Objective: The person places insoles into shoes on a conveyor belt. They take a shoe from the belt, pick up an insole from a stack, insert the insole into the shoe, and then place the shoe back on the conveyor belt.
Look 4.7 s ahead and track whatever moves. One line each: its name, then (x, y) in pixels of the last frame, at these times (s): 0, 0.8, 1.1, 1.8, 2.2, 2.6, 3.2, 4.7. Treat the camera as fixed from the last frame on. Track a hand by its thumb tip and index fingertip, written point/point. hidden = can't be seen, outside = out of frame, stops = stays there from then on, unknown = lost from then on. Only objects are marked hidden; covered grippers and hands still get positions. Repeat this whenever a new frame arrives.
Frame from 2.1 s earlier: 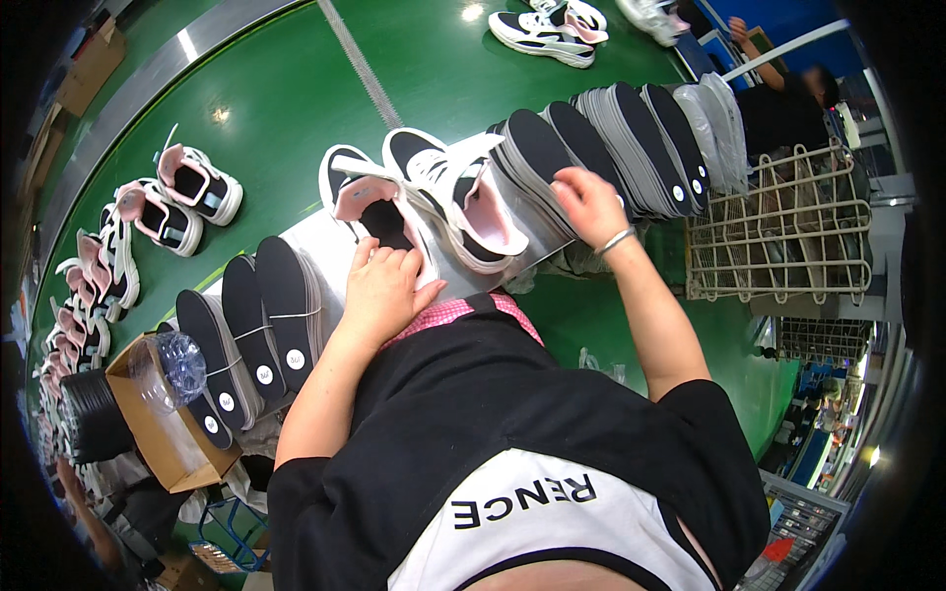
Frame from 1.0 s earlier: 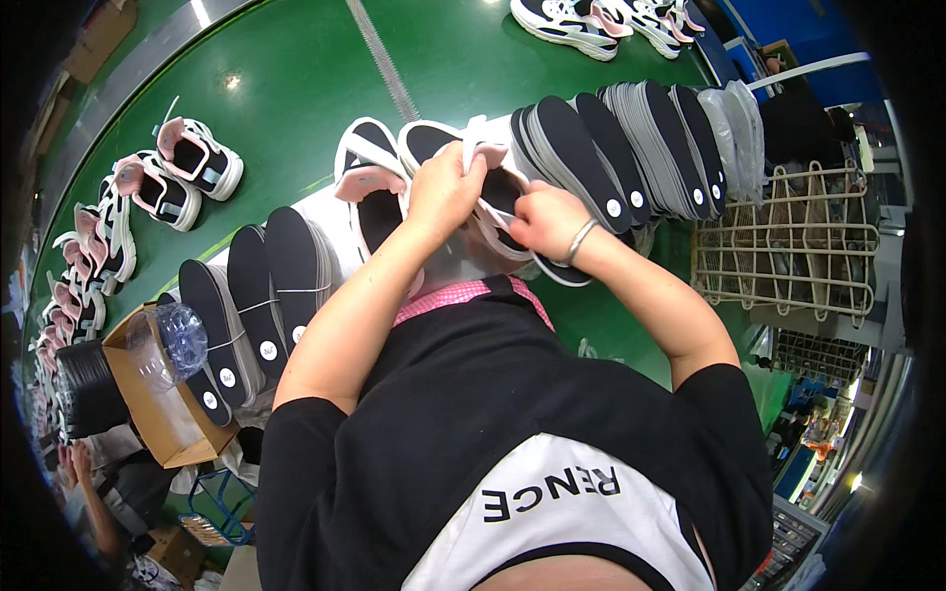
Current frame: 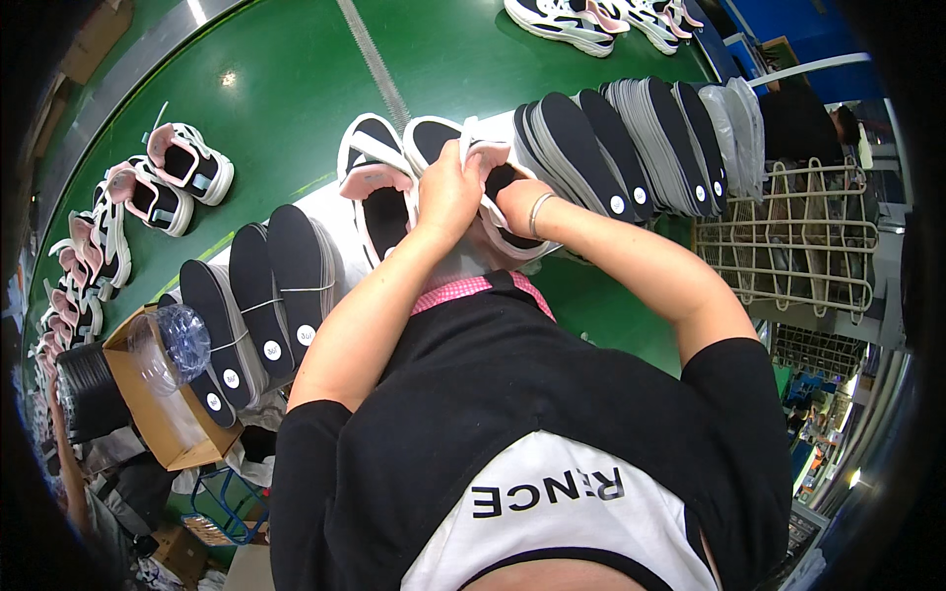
black, white and pink sneaker: (380, 189) (380, 189) (380, 189) (380, 189) (380, 189) (380, 189) (414, 182) (280, 90)
black, white and pink sneaker: (479, 189) (480, 188) (479, 186) (482, 187) (482, 188) (485, 184) (504, 177) (349, 67)
black insole: (503, 186) (506, 192) (505, 198) (512, 195) (505, 183) (508, 178) (535, 218) (352, 58)
left hand: (478, 154)/(466, 152) (479, 151)/(465, 153) (468, 167)/(458, 162) (479, 164)/(465, 155) (485, 160)/(472, 154) (489, 155)/(474, 151) (469, 211)/(443, 205) (451, 219)/(446, 203)
right hand: (507, 216)/(510, 215) (530, 244)/(530, 232) (528, 216)/(520, 203) (527, 239)/(522, 230) (505, 209)/(504, 207) (507, 207)/(513, 205) (551, 236)/(547, 221) (588, 61)/(590, 46)

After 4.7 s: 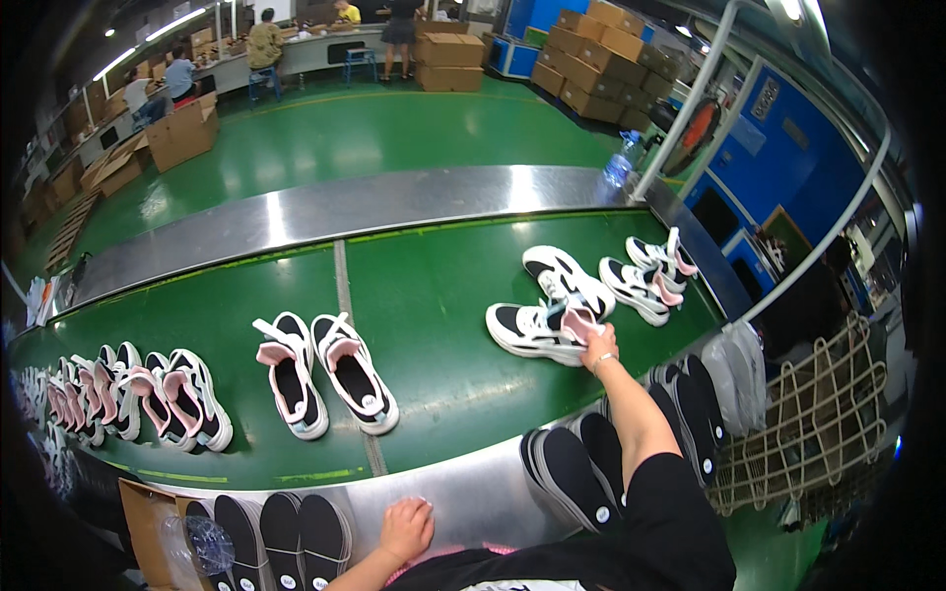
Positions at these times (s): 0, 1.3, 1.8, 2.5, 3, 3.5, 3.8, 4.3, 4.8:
black, white and pink sneaker: (541, 334) (509, 342) (445, 442) (463, 499) (467, 494) (470, 499) (469, 499) (475, 499) (477, 499)
black, white and pink sneaker: (568, 282) (544, 319) (490, 430) (527, 534) stops
black insole: hidden hidden hidden (586, 449) (587, 443) (506, 514) (486, 497) (487, 489) (486, 480)
left hand: (433, 521)/(430, 509) (451, 511)/(449, 499) (472, 490)/(412, 459) (467, 481)/(453, 466) (461, 458)/(456, 452) (462, 453)/(453, 460) (463, 460)/(454, 458) (467, 487)/(455, 454) (471, 488)/(460, 456)
right hand: (583, 356)/(586, 337) (541, 379)/(544, 359) (498, 466)/(513, 445) (575, 470)/(589, 453) (585, 462)/(601, 443) (520, 523)/(520, 519) (495, 521)/(502, 508) (492, 511)/(492, 506) (492, 510)/(486, 502)

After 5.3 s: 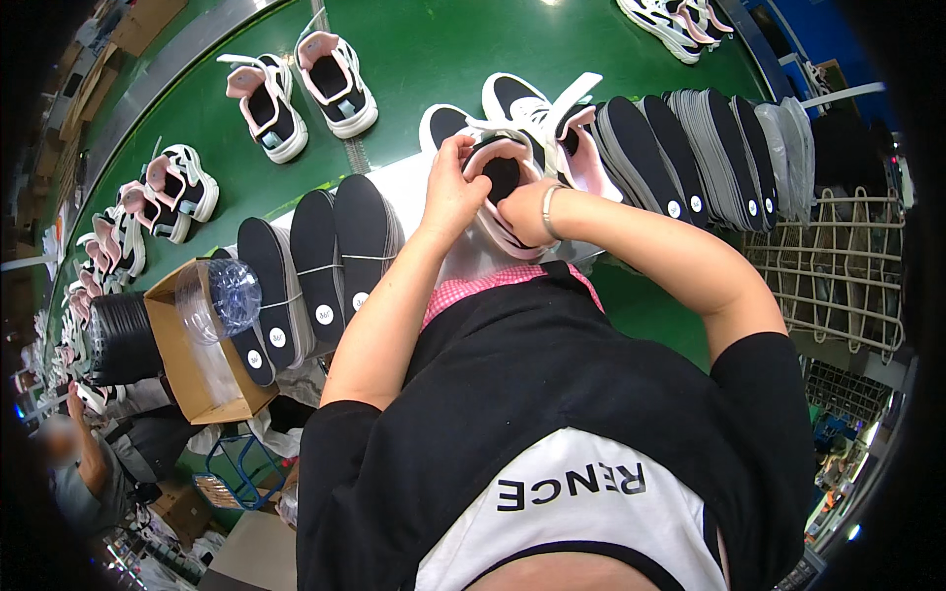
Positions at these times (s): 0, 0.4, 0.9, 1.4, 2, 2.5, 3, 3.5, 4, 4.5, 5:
black, white and pink sneaker: (488, 180) (491, 177) (464, 180) (486, 159) stops
black, white and pink sneaker: (554, 140) (554, 140) (544, 143) (558, 156) (560, 168) (560, 170) (567, 170) (571, 169) (571, 169) (577, 169) (579, 173)
black insole: (501, 179) (507, 183) (475, 197) (489, 178) stops
black insole: (674, 155) (674, 155) (674, 155) (679, 134) (680, 199) (617, 185) (596, 170) (596, 163) (607, 170) (628, 174) (618, 173)
left hand: (479, 178)/(468, 143) (489, 162)/(481, 145) (451, 144)/(453, 137) (573, 146)/(553, 103) (566, 131)/(554, 127) (566, 143)/(555, 131) (570, 142)/(558, 132) (576, 142)/(564, 134) (575, 140)/(564, 132) (569, 149)/(562, 142) (586, 140)/(577, 133)
right hand: (528, 238)/(525, 229) (529, 247)/(530, 228) (580, 194)/(590, 184) (668, 157)/(679, 147) (673, 196)/(671, 211) (629, 230)/(634, 206) (590, 198)/(592, 196) (587, 203)/(584, 198) (616, 225)/(612, 217) (641, 189)/(628, 171) (619, 231)/(614, 228)

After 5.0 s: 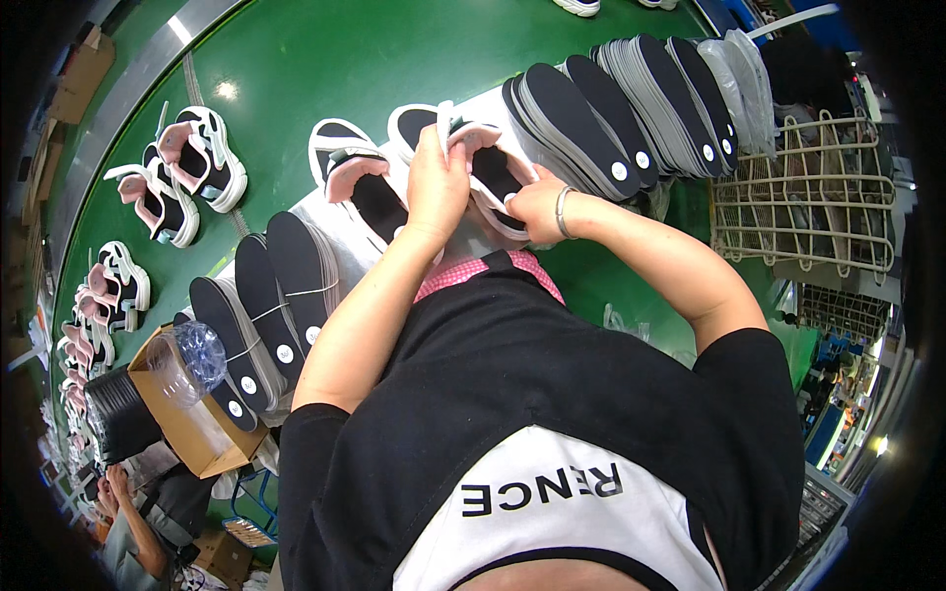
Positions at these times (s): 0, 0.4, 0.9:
black, white and pink sneaker: (469, 176) (475, 167) (489, 167)
left hand: (460, 141)/(451, 135) (462, 124)/(461, 127) (462, 121)/(464, 128)
right hand: (529, 229)/(526, 224) (524, 225)/(520, 213) (489, 126)/(490, 121)

